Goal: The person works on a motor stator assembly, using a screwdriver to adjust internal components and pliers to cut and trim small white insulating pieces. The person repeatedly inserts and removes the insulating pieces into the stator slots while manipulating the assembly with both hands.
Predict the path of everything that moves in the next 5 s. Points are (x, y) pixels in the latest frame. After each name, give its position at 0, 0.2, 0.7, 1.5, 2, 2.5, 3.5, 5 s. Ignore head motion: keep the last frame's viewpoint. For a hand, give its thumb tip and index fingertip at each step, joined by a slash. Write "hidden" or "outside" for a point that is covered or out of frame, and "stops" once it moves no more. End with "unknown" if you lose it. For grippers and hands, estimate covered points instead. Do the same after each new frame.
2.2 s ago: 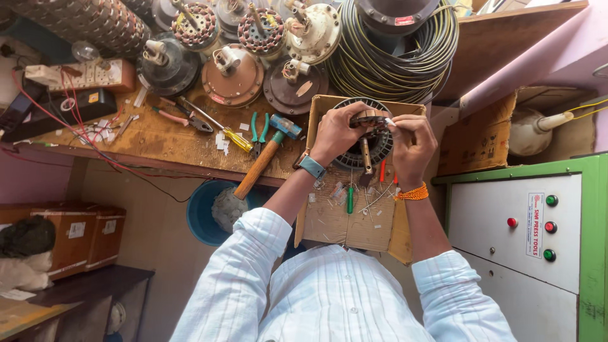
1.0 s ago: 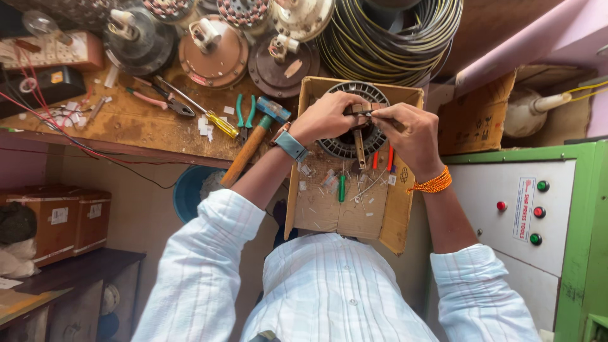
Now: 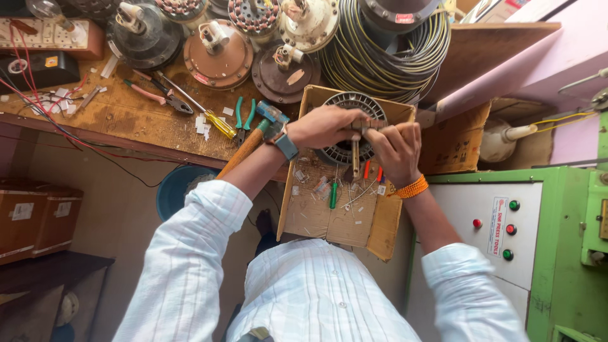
copper-wound stator with shaft: (363, 126) (363, 139) (356, 139) (356, 141) (351, 140) (342, 118) stops
left hand: (360, 138)/(368, 121) (361, 153)/(370, 126) (358, 147)/(352, 127) (358, 144)/(349, 132) (328, 153)/(318, 137) (366, 121)/(332, 91) (335, 126)/(336, 75) (350, 127)/(359, 99)
right hand: (362, 133)/(369, 128) (363, 148)/(378, 128) (359, 147)/(365, 125) (361, 143)/(365, 130) (364, 147)/(370, 124) (356, 146)/(359, 134) (359, 132)/(368, 108) (357, 127)/(358, 119)

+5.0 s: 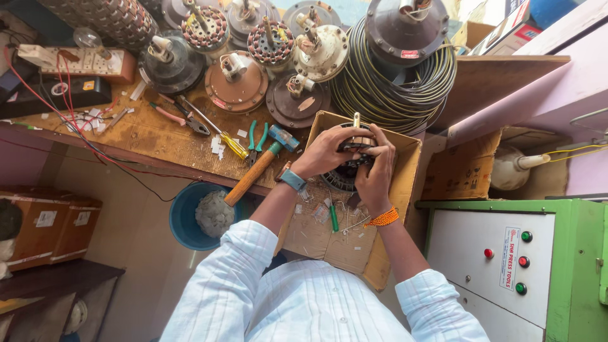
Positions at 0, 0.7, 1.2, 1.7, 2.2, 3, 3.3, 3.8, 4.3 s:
small white insulating piece: hidden hidden hidden hidden hidden hidden (328, 190) (356, 207) (340, 211)
left hand: (360, 158)/(370, 133) (339, 165)/(355, 141) (355, 153)/(356, 135) (358, 149)/(353, 142) (359, 163)/(356, 140) (252, 197)/(265, 203) (307, 212)/(305, 201) (335, 213)/(335, 202) (336, 207)/(337, 205)
right hand: (368, 159)/(368, 152) (369, 155)/(369, 148) (376, 150)/(379, 131) (366, 152)/(360, 142) (382, 161)/(383, 152) (314, 188)/(312, 183) (329, 192)/(327, 189) (358, 211)/(363, 201) (360, 213)/(363, 202)

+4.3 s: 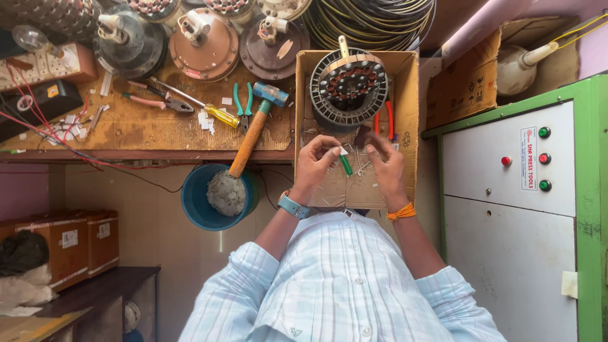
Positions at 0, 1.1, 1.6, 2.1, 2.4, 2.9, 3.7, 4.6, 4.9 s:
small white insulating piece: (343, 151) hidden (299, 143) (307, 142) (329, 143) (334, 143) (331, 141) (340, 143) (341, 139)
large steel scissors: hidden hidden hidden hidden (414, 155) (348, 172) (348, 170) (400, 134) (383, 143)
left hand: (338, 148)/(339, 146) (276, 144)/(278, 142) (300, 143)/(300, 138) (302, 143)/(303, 130) (324, 137)/(327, 137) (330, 137)/(333, 139) (328, 134)/(329, 137) (333, 134)/(334, 140) (332, 134)/(334, 139)
right hand: (365, 148)/(365, 136) (457, 172)/(450, 173) (392, 136)/(396, 128) (401, 163)/(408, 149) (402, 190)/(387, 173) (351, 213)/(335, 199) (354, 208)/(341, 194) (358, 157)/(362, 133) (341, 148)/(350, 132)

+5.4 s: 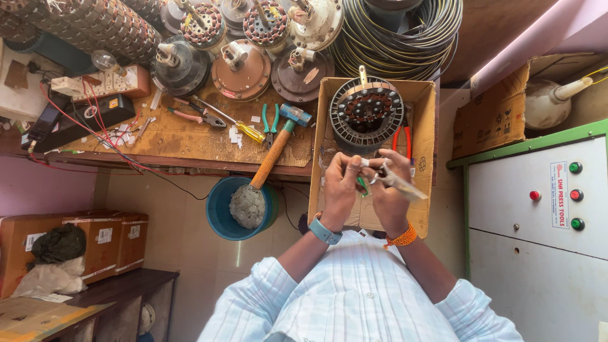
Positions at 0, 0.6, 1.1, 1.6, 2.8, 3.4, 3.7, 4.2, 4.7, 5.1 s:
small white insulating piece: (365, 162) (388, 170) (365, 155) (364, 168) (362, 169) (357, 166) (361, 156) (362, 153) (350, 155) (349, 157)
large steel scissors: (391, 178) (420, 149) (396, 174) (376, 192) (375, 191) (374, 194) (422, 159) (387, 168) (368, 187) (368, 188)
left hand: (357, 158)/(358, 168) (390, 171)/(393, 152) (358, 153)/(362, 144) (361, 160)/(363, 161) (360, 161)/(361, 164) (355, 157)/(356, 160) (352, 156)/(356, 158) (353, 152)/(358, 150) (346, 153)/(348, 154) (345, 153)/(347, 154)
right hand: (364, 169)/(383, 153) (396, 174)/(405, 158) (389, 210)/(373, 183) (376, 236)/(362, 212) (379, 237)/(366, 215) (378, 233)/(369, 216) (401, 195)/(390, 171) (371, 203)/(367, 190) (364, 232)/(358, 208) (365, 231)/(359, 211)

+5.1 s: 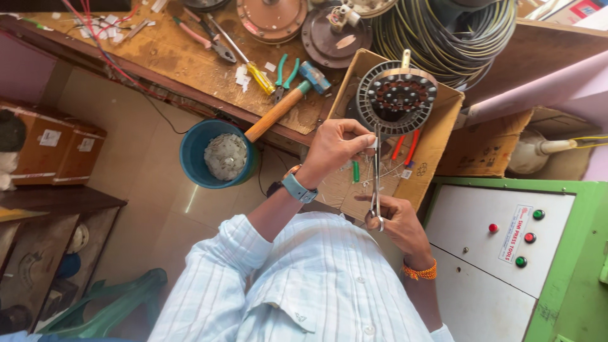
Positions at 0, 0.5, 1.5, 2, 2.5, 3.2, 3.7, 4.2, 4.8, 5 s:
small white insulating piece: (373, 143) (376, 146) (372, 179) (388, 193) (370, 186) (353, 166) (350, 168) (372, 172) (406, 177) (399, 170)
left hand: (372, 139)/(372, 140) (374, 141)/(373, 143) (370, 178)/(365, 175) (385, 188)/(383, 187) (371, 185)/(368, 184) (352, 169)/(355, 162) (346, 171)/(342, 165) (365, 175)/(363, 171) (407, 177)/(402, 176) (397, 171)/(392, 170)
right hand: (363, 222)/(359, 201) (363, 224)/(359, 206) (466, 178)/(461, 168) (390, 194)/(392, 190) (378, 190)/(377, 183) (356, 161)/(353, 156) (358, 146)/(361, 141) (369, 167)/(375, 162) (399, 180)/(410, 174) (397, 178)/(406, 172)

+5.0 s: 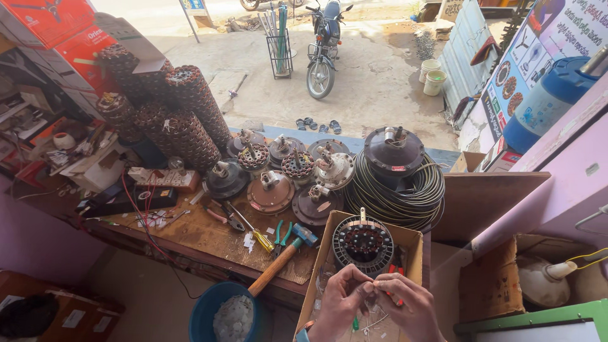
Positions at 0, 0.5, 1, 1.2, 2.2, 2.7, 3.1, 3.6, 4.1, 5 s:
copper-wound stator with shaft: (363, 235) (363, 235) (363, 235) (363, 235) (363, 235) (376, 235) (375, 238) (375, 235) stops
small white insulating piece: (373, 284) (371, 277) (374, 274) (369, 273) (391, 271) (386, 235) (381, 235) hidden hidden hidden
left hand: (370, 284)/(368, 285) (369, 278)/(368, 276) (368, 273)/(369, 269) (367, 275)/(366, 269) (382, 282)/(378, 256) (379, 241)/(380, 222) (380, 241)/(379, 227) (383, 239)/(379, 227) (379, 242)/(377, 219) (359, 240)/(351, 209)
right hand: (375, 292)/(378, 284) (380, 280)/(376, 274) (376, 280)/(378, 271) (371, 280)/(372, 274) (396, 269)/(397, 269) (389, 237)/(391, 233) (389, 238)/(384, 231) (379, 234)/(378, 228) stops

